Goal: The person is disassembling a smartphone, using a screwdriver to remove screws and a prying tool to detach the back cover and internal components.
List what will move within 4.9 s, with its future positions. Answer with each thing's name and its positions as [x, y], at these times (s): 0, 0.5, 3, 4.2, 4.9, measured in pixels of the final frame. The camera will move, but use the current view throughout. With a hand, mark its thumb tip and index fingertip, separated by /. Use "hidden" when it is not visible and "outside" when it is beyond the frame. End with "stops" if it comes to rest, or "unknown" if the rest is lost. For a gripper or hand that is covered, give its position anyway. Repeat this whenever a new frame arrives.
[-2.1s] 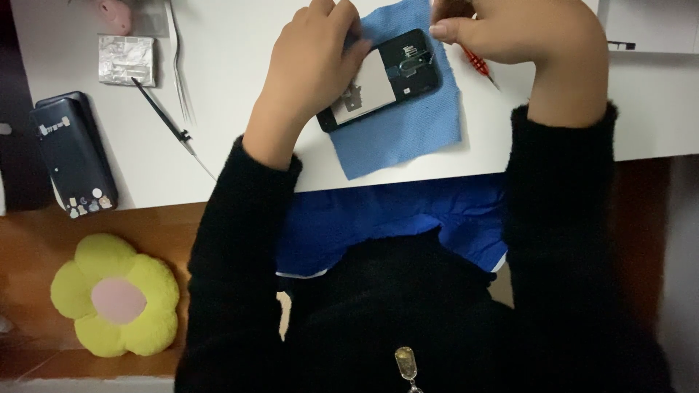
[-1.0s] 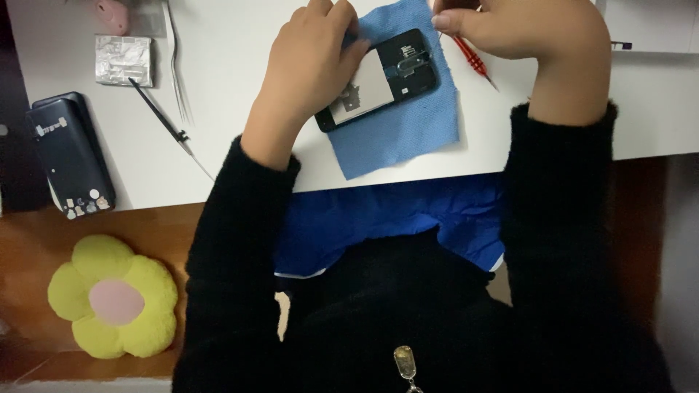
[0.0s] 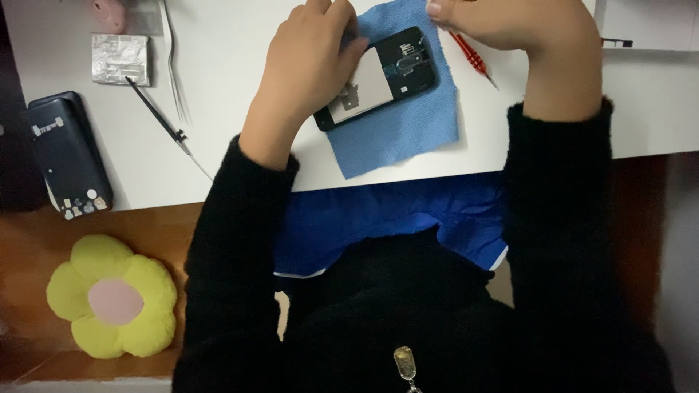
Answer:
small silver-white stick-shaped piece: hidden hidden hidden [333, 115] [314, 123]
left hand: [362, 43]/[346, 34] [360, 28]/[358, 32] [362, 54]/[368, 45] [297, 32]/[296, 24] [299, 31]/[297, 26]

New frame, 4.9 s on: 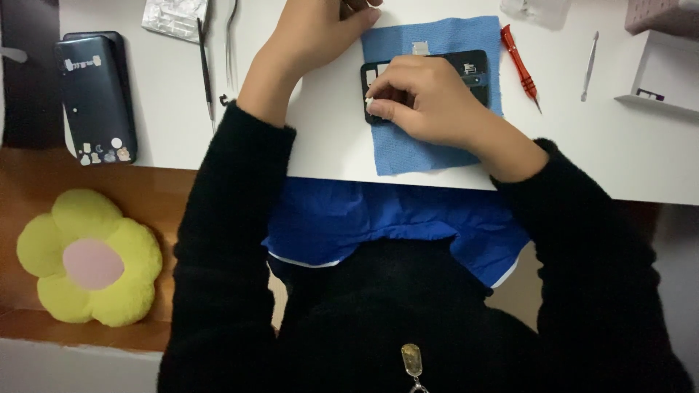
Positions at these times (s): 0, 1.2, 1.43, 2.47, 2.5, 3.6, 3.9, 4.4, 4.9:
small silver-white stick-shaped piece: [371, 104] [369, 103] [363, 106] [433, 24] [432, 22] [420, 22] [418, 21] [419, 25] [432, 21]
left hand: [372, 11]/[372, 6] [373, 11]/[369, 6] [373, 12]/[371, 7] [437, 48]/[416, 27] [436, 44]/[417, 25] [419, 25]/[409, 28] [419, 25]/[408, 31] [412, 17]/[405, 32] outside/[402, 8]
right hand: [369, 106]/[370, 102] [368, 104]/[365, 99] [361, 109]/[362, 102] [442, 11]/[427, 5] [441, 11]/[427, 3] [424, 9]/[420, 0] [425, 11]/[422, 6] [424, 9]/[424, 8] outside

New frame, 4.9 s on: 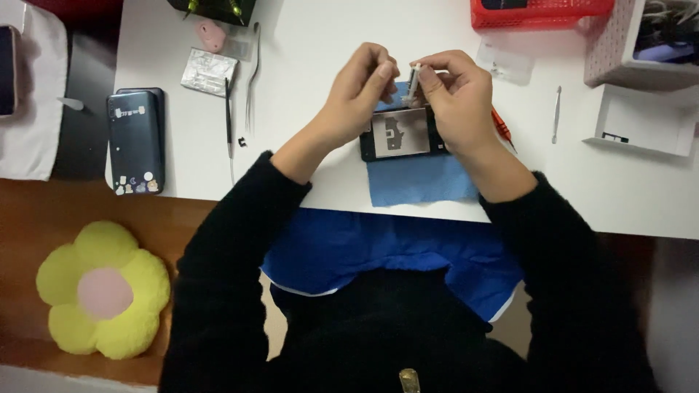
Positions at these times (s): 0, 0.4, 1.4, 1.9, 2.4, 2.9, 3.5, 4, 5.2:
small silver-white stick-shaped piece: [414, 82] [528, 17] [565, 10] [487, 34] [469, 38] [463, 42] [502, 27] outside [545, 6]
left hand: [388, 67]/[389, 73] [414, 76]/[407, 79] [492, 61]/[499, 55] [484, 52]/[492, 31] [468, 46]/[462, 50] [463, 47]/[455, 57] [453, 41]/[447, 55] [501, 55]/[500, 51] [510, 16]/[527, 5]
right hand: [419, 66]/[412, 65] outside/[534, 5] outside [495, 23]/[491, 15] [470, 31]/[470, 22] [467, 32]/[466, 28] [512, 11]/[513, 8] outside outside/[552, 1]

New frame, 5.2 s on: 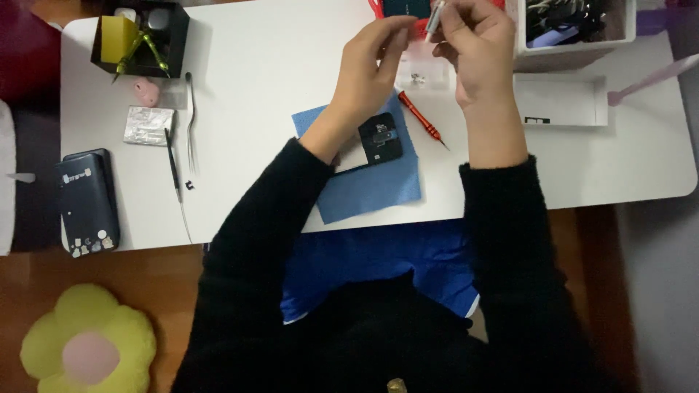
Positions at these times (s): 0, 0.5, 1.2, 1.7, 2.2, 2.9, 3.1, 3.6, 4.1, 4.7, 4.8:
small silver-white stick-shaped piece: [434, 21] [403, 27] [431, 23] [441, 21] [440, 20] [324, 131] [308, 170] [304, 167] [304, 175] [308, 167] [308, 169]
left hand: [402, 36]/[415, 23] [401, 42]/[401, 29] [398, 46]/[395, 47] [414, 65]/[413, 65] [365, 85]/[363, 63] [320, 189]/[298, 132] [309, 192]/[290, 144] stops
right hand: [446, 7]/[438, 16] [406, 24]/[404, 19] [439, 3]/[437, 17] outside/[450, 8] [451, 1]/outside [327, 130]/[314, 123] [308, 175]/[299, 169] [306, 170]/[300, 165] [308, 180]/[301, 171] [309, 170]/[307, 164] [307, 173]/[307, 167]

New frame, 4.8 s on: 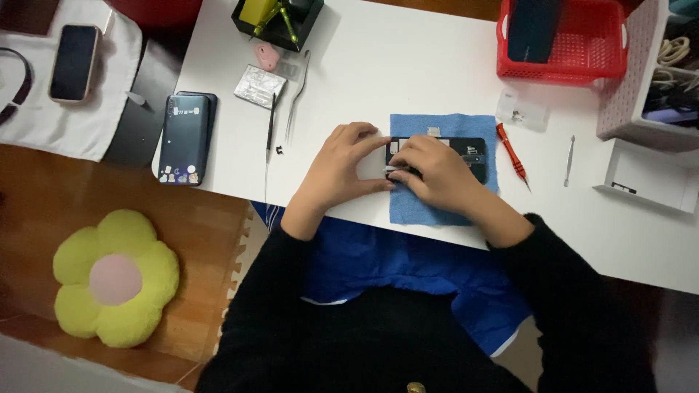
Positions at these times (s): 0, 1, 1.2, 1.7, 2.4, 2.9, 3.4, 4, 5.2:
red precision screwdriver: [512, 155] [512, 155] [512, 155] [512, 155] [512, 155] [521, 112] [423, 140] stops
small silver-white stick-shaped piece: [394, 168] [397, 173] [397, 175] [395, 167] [362, 135] [363, 134] hidden hidden hidden
left hand: [391, 187]/[390, 138] [389, 187]/[389, 139] [390, 188]/[389, 139] [391, 181]/[392, 153] [362, 137]/[357, 136] [367, 146]/[369, 128] [391, 187]/[399, 135] [394, 188]/[399, 142] [396, 188]/[400, 145]
right hand: [392, 172]/[394, 166] [392, 179]/[392, 169] [392, 181]/[393, 173] [392, 170]/[392, 166] [530, 112]/[528, 122] [512, 122]/[511, 122] [415, 144]/[411, 138] [412, 148]/[408, 140] [411, 151]/[428, 106]

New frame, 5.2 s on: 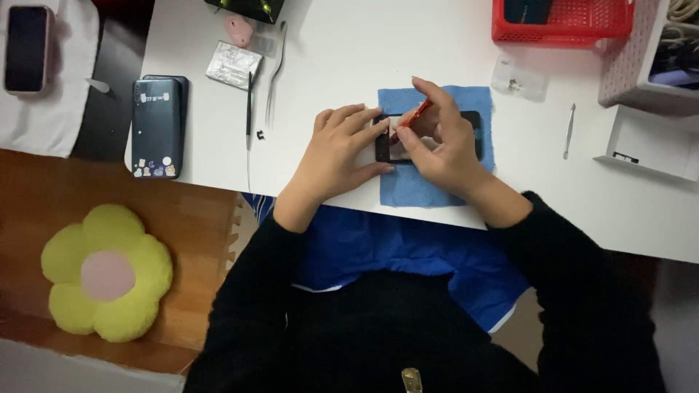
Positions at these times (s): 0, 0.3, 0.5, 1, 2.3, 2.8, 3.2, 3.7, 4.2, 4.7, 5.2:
red precision screwdriver: [411, 119] [407, 121] [405, 120] [405, 122] [381, 138] [382, 139] [383, 139] [381, 141] [381, 141] [381, 139] [386, 138]
left hand: [386, 169]/[388, 123] [386, 170]/[388, 123] [386, 169]/[388, 123] [385, 169]/[388, 125] [384, 169]/[382, 137] [383, 169]/[384, 135] [384, 169]/[382, 137] [383, 170]/[384, 137] [383, 170]/[383, 135] [382, 169]/[384, 134] [386, 174]/[383, 126]
right hand: [400, 130]/[416, 78] [396, 136]/[406, 85] [397, 136]/[407, 84] [396, 138]/[404, 91] [377, 147]/[366, 114] [379, 148]/[371, 114] [376, 149]/[368, 114] [377, 152]/[365, 119] [379, 151]/[365, 119] [380, 151]/[369, 113] [380, 152]/[373, 115]

